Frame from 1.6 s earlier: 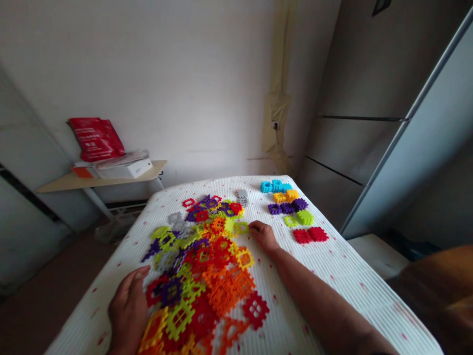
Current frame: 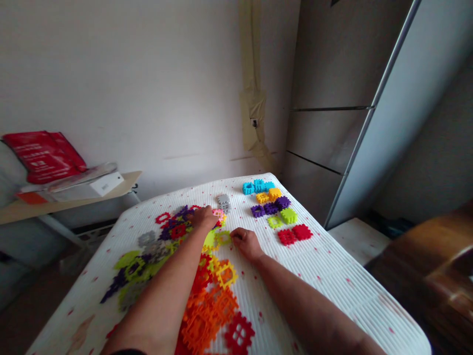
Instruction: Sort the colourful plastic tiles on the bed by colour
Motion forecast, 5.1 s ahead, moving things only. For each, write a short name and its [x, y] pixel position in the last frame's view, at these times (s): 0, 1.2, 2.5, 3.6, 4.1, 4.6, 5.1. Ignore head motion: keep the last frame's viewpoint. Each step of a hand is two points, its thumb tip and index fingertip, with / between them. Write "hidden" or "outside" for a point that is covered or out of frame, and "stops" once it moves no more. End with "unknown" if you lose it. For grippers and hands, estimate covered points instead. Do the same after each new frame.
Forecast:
red square tile: [218, 216] [204, 265] [289, 235] stops
red square tile: [178, 232] [178, 232] [178, 232] [178, 229] [178, 228] [175, 229] [210, 281]
left hand: [219, 217]/[212, 214] [200, 260]/[190, 235] [188, 255]/[191, 249] [178, 232]/[173, 232] [179, 233]/[174, 232] [180, 238]/[180, 236] [210, 284]/[210, 290]
right hand: [236, 239]/[229, 238] [205, 276]/[201, 255] [291, 243]/[282, 234] [244, 258]/[246, 264] [244, 258]/[245, 264] [245, 258]/[245, 263] [219, 301]/[212, 272]

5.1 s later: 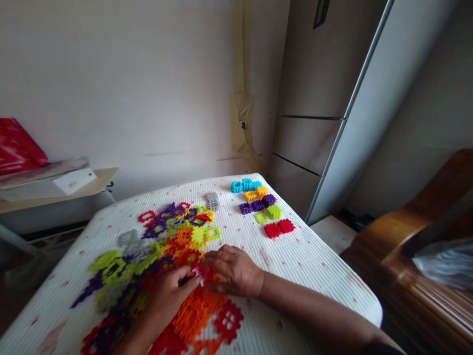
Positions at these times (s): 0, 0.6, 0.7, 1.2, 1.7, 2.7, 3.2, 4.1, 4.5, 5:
red square tile: [200, 273] [208, 274] [229, 250] [274, 228] stops
red triangle tile: [203, 218] [203, 218] [203, 218] [203, 218] [203, 218] [202, 217] [214, 226] [238, 244] stops
left hand: [200, 276]/[198, 282] [204, 281]/[205, 282] [204, 280]/[205, 281] [204, 282]/[205, 285] [202, 283]/[205, 284] [82, 289]/[84, 287] [77, 296]/[80, 292] [84, 300]/[86, 296] stops
right hand: [208, 291]/[202, 264] [218, 281]/[208, 263] [235, 260]/[224, 244] [277, 233]/[269, 224] [277, 235]/[267, 226] [205, 217]/[205, 215] unknown

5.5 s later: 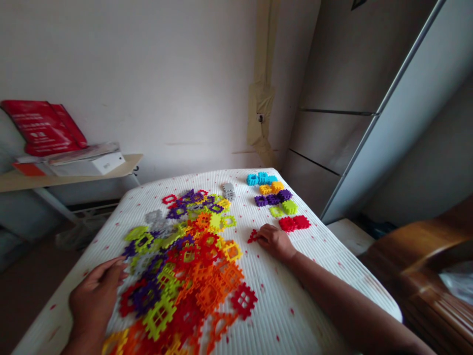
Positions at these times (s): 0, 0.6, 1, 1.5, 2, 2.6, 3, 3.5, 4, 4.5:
red square frame tile: [188, 256] [188, 256] [188, 256] [188, 256] [188, 256] [186, 254] [191, 254] [210, 261] [246, 240] [275, 229]
left hand: [123, 264]/[122, 258] [122, 263]/[123, 259] [121, 263]/[123, 259] [126, 262]/[129, 258] [179, 266]/[184, 245] [181, 264]/[178, 249] [185, 266]/[187, 246] [205, 271]/[206, 254] [208, 272]/[198, 242] [169, 267]/[151, 246]
right hand: [259, 238]/[256, 240] [256, 238]/[253, 239] [257, 238]/[253, 238] [257, 237]/[254, 235] [257, 237]/[253, 238] [256, 240]/[251, 239] [252, 241]/[247, 239] [222, 270]/[214, 249] [251, 252]/[245, 233] [275, 235]/[272, 223]

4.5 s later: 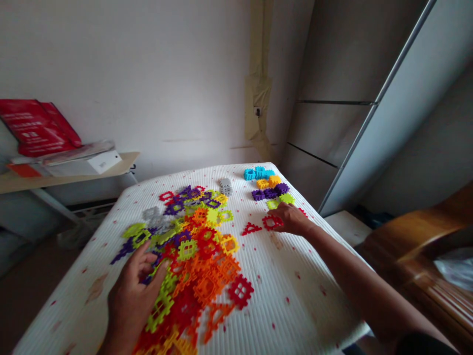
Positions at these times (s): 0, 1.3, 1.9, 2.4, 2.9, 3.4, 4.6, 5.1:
red square frame tile: [206, 237] [203, 237] [216, 239] [249, 228] [271, 221] [269, 223] [266, 224] [266, 224]
left hand: [165, 262]/[147, 242] [201, 239]/[203, 240] [209, 245]/[211, 248] [201, 253]/[202, 248] [180, 256]/[181, 252] [184, 258]/[188, 255] [199, 247]/[201, 250] [207, 251]/[207, 252]
right hand: [272, 228]/[268, 217] [251, 254]/[256, 260] [222, 254]/[220, 231] [250, 236]/[244, 221] [270, 225]/[267, 218] [269, 227]/[267, 222] [240, 249]/[236, 243] [220, 258]/[211, 241]

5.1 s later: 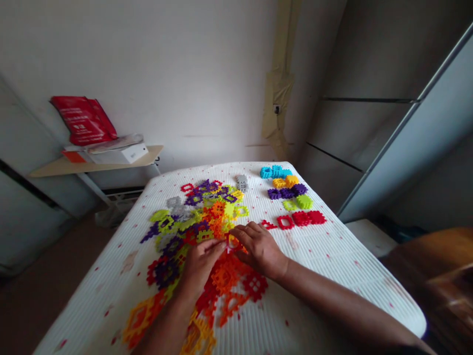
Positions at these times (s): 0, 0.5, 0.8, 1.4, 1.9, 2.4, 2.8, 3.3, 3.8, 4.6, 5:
red square frame tile: [233, 243] [287, 220] stops
red four-pane window tile: [255, 285] [255, 285] [255, 285] [255, 285] [256, 286] [252, 263] [229, 241] [224, 234] [229, 245] [306, 215] [305, 215]
left hand: [227, 241]/[226, 243] [215, 238]/[216, 236] [214, 240]/[214, 237] [220, 251]/[225, 251] [252, 299]/[262, 275] [253, 267]/[260, 263] [233, 247]/[231, 239] [223, 240]/[222, 241] [230, 244]/[228, 244] [229, 241]/[229, 239] [229, 241]/[229, 240]
right hand: [238, 249]/[231, 233] [287, 223]/[288, 221] [286, 225]/[285, 221] [285, 229]/[276, 222] [272, 252]/[270, 254] [270, 249]/[270, 253] [270, 248]/[269, 253] [270, 247]/[268, 251] [233, 257]/[229, 234] [304, 222]/[300, 209] [306, 222]/[299, 210]

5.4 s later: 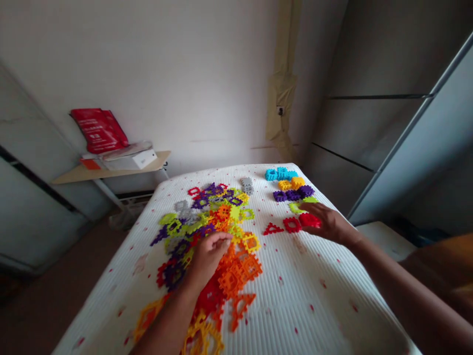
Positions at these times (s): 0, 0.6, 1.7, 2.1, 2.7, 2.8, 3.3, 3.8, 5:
red square frame tile: hidden [216, 219] [227, 241] [231, 254] [269, 224] [287, 213] [292, 222] stops
red plastic tile: hidden hidden hidden hidden hidden hidden hidden [199, 239] [216, 245]
left hand: [229, 239]/[232, 237] [224, 221]/[220, 210] [224, 253]/[229, 242] [230, 264]/[235, 251] [218, 248]/[218, 233] [206, 243]/[205, 234] [201, 246]/[197, 237] [199, 247]/[199, 237] [210, 245]/[205, 247]
right hand: [303, 227]/[298, 212] [276, 254]/[281, 259] [260, 256]/[257, 240] [229, 265]/[226, 239] [265, 232]/[260, 213] [282, 222]/[276, 207] [294, 228]/[290, 222] [295, 229]/[288, 222] [262, 253]/[265, 260]

